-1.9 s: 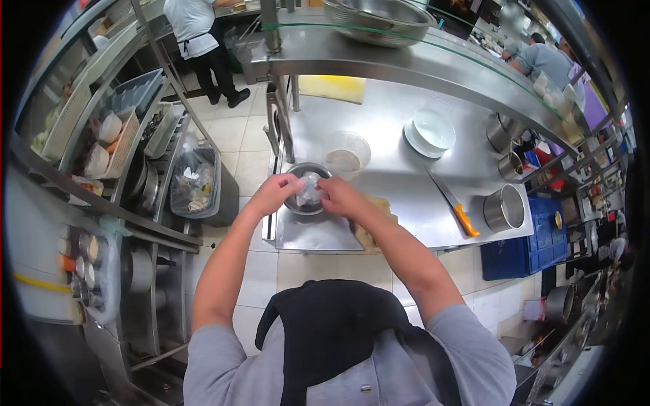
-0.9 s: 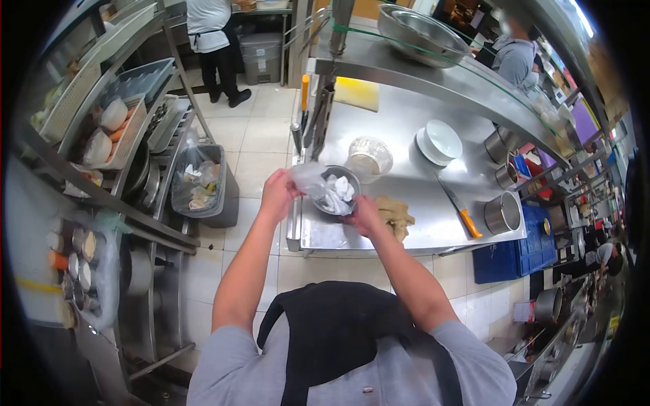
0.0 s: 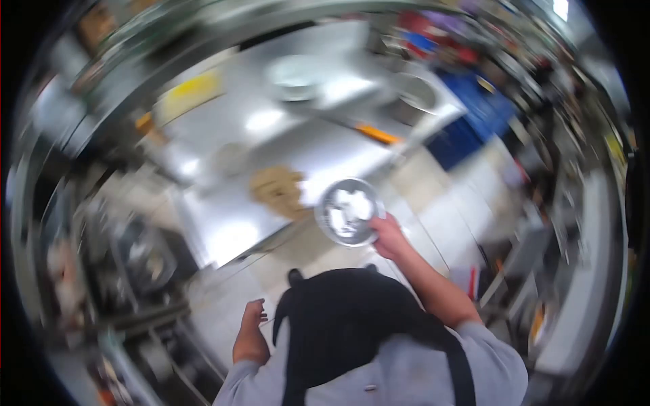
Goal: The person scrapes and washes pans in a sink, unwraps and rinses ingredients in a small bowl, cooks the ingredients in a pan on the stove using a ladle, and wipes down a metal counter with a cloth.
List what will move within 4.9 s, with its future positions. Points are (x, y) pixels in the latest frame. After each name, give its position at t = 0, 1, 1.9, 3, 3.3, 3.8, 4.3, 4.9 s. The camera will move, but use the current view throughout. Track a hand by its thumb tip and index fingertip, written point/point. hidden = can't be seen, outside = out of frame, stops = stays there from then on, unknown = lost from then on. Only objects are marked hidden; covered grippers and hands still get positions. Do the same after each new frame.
small steel bowl: (349, 212) (540, 233) (560, 255) (553, 256) (561, 256) (570, 246) stops
white food pieces: (350, 211) (536, 235) (557, 255) (552, 254) (559, 255) (567, 246) stops
left hand: (263, 298)/(263, 300) (544, 202)/(547, 202) (579, 244)/(580, 247) (562, 256)/(565, 258) (578, 258)/(579, 261) (572, 243)/(573, 249) (568, 247)/(568, 255) (573, 249)/(572, 253)
right hand: (369, 223)/(360, 208) (538, 244)/(538, 241) (557, 256)/(555, 262) (553, 251)/(550, 258) (559, 255)/(556, 260) (564, 248)/(561, 254) stops

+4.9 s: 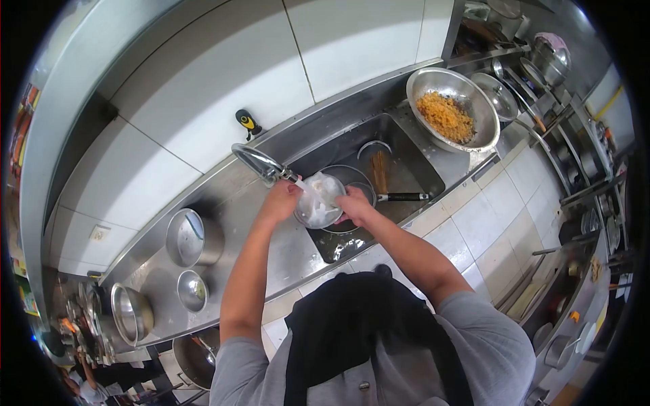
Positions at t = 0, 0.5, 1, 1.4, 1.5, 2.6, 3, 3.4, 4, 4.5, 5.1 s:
small steel bowl: (320, 201) (325, 190) (321, 183) (321, 208) (323, 201) (327, 191) (325, 194) (317, 198) (325, 200) (331, 196) (334, 191)
white food pieces: (320, 202) (321, 192) (323, 181) (320, 210) (322, 206) (326, 196) (326, 200) (326, 204) (327, 210) (345, 204) (372, 197)
left hand: (300, 192)/(300, 182) (334, 188)/(321, 181) (308, 168)/(316, 166) (293, 186)/(296, 186) (295, 188)/(298, 186) (311, 178)/(316, 174) (304, 190)/(304, 187) (327, 194)/(321, 189) (266, 164)/(272, 161) (339, 190)/(341, 180) (329, 186)/(338, 178)
right hand: (336, 198)/(334, 190) (335, 192)/(338, 186) (333, 183)/(332, 170) (336, 202)/(336, 191) (339, 198)/(339, 188) (343, 186)/(342, 177) (337, 196)/(337, 185) (333, 196)/(332, 185) (342, 198)/(343, 187) (333, 194)/(332, 180) (322, 194)/(326, 191)

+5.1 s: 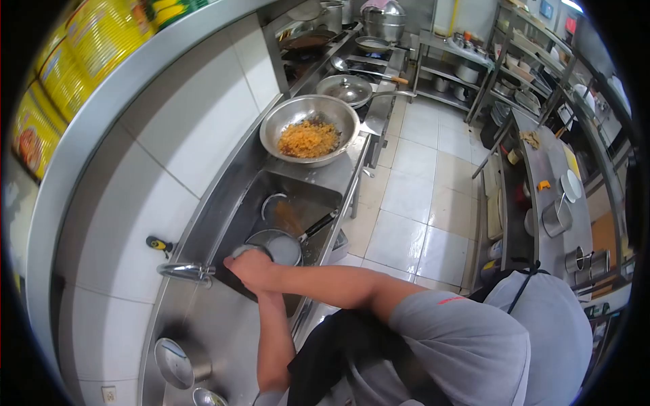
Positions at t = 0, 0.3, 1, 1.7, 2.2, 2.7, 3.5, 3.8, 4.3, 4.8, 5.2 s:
small steel bowl: (249, 260) (272, 242) (450, 164) (419, 43) (385, 31) (399, 60) hidden hidden (410, 140) (410, 140) (413, 158)
white food pieces: (285, 240) (298, 226) (457, 148) (419, 49) (386, 36) hidden hidden hidden hidden hidden hidden
left hand: (243, 258)/(247, 248) (284, 234)/(267, 226) (426, 141)/(421, 138) (390, 145)/(392, 147) (449, 126)/(450, 133) (425, 64)/(419, 74) (491, 145)/(492, 147) (491, 155)/(491, 160) (515, 149)/(521, 154) (503, 153)/(514, 156) (502, 152)/(513, 157)
right hand: (238, 267)/(241, 263) (294, 234)/(288, 225) (460, 165)/(461, 165) (426, 45)/(428, 48) (386, 31)/(387, 31) (408, 54)/(407, 54) (446, 92)/(443, 92) (437, 108)/(436, 107) (425, 133)/(424, 131) (396, 142)/(398, 140) (406, 158)/(404, 155)

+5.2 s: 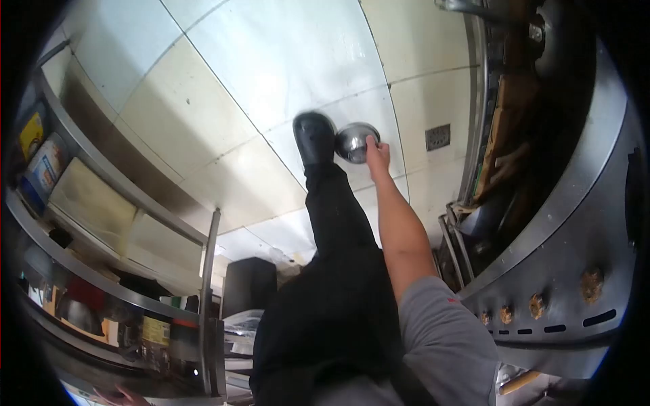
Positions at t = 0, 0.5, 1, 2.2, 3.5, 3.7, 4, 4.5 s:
small steel bowl: (357, 143) (348, 170) hidden hidden hidden hidden hidden hidden
left hand: (115, 385)/(97, 386) (113, 389)/(95, 390) outside outside outside outside outside outside
right hand: (369, 135)/(375, 142) (364, 154)/(363, 154) unknown

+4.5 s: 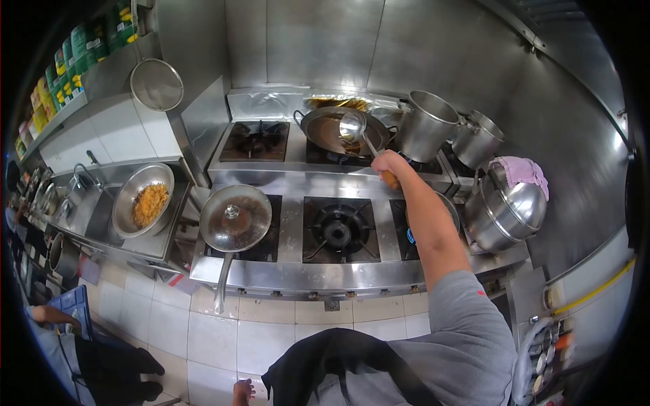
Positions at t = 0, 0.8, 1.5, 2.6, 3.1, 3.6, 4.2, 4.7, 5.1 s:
steel ladle with wooden handle: (370, 144) (465, 199) (490, 239) (408, 159) (478, 186) (491, 234) (486, 258) (487, 248) (478, 251)
left hand: (250, 382)/(254, 382) (257, 357)/(258, 359) (302, 348)/(300, 347) (284, 375)/(284, 377) (293, 354)/(292, 352) (315, 344)/(313, 347) (325, 355)/(323, 351) (325, 345)/(321, 342) (324, 352)/(323, 353)
right hand: (375, 167)/(376, 169) (461, 210)/(458, 210) (474, 275)/(480, 269) (394, 176)/(395, 177) (455, 199)/(453, 199) (479, 264)/(482, 260) (476, 285)/(478, 284) (478, 280)/(481, 274) (469, 276)/(471, 274)

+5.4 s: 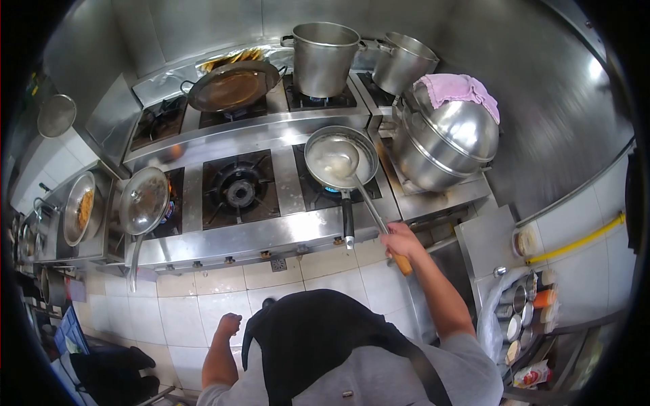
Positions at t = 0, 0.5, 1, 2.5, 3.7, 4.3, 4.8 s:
steel ladle with wooden handle: (369, 203) (384, 176) (375, 194) (362, 200) (268, 209) (255, 195) (247, 200)
left hand: (239, 326)/(239, 321) (245, 323)/(243, 318) (240, 339)/(239, 331) (244, 331)/(244, 331) (240, 362)/(240, 356) (220, 336)/(216, 333) (224, 325)/(223, 323)
right hand: (383, 239)/(384, 239) (404, 219)/(407, 209) (387, 224)/(389, 222) (376, 233)/(376, 232) (272, 239)/(274, 236) (254, 231)/(260, 229) (321, 302)/(327, 301)

